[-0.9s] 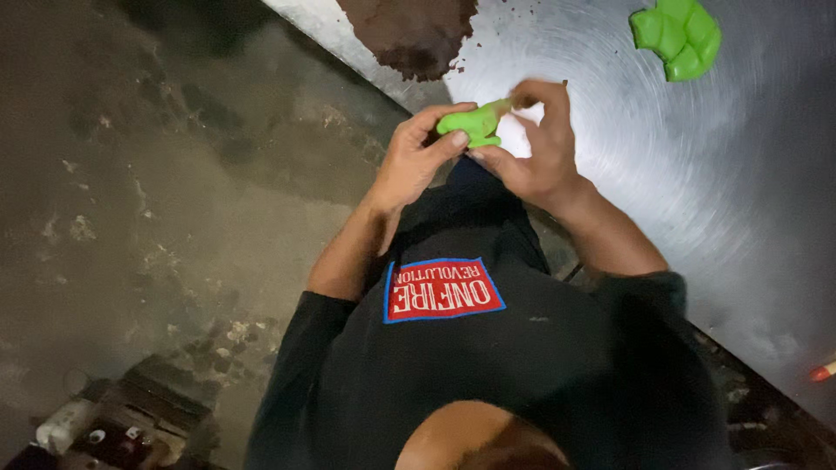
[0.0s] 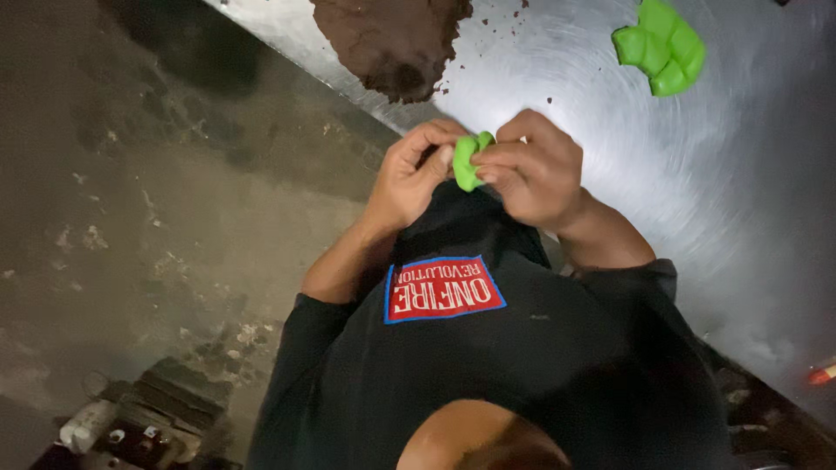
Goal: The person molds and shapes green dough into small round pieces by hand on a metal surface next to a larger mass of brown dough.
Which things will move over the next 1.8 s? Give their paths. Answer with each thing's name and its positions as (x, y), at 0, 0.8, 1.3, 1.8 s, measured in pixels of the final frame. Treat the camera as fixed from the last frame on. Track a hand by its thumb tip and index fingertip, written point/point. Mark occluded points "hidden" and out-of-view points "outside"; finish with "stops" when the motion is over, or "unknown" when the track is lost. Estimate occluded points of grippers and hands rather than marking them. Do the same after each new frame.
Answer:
small green dough piece: (470, 159) (471, 137) (516, 109) (511, 126)
left hand: (452, 147)/(463, 147) (450, 78)/(487, 103) (446, 104)/(460, 111) (429, 110)/(439, 103)
right hand: (474, 174)/(479, 152) (478, 148)/(480, 125) (518, 108)/(521, 95) (497, 78)/(512, 47)

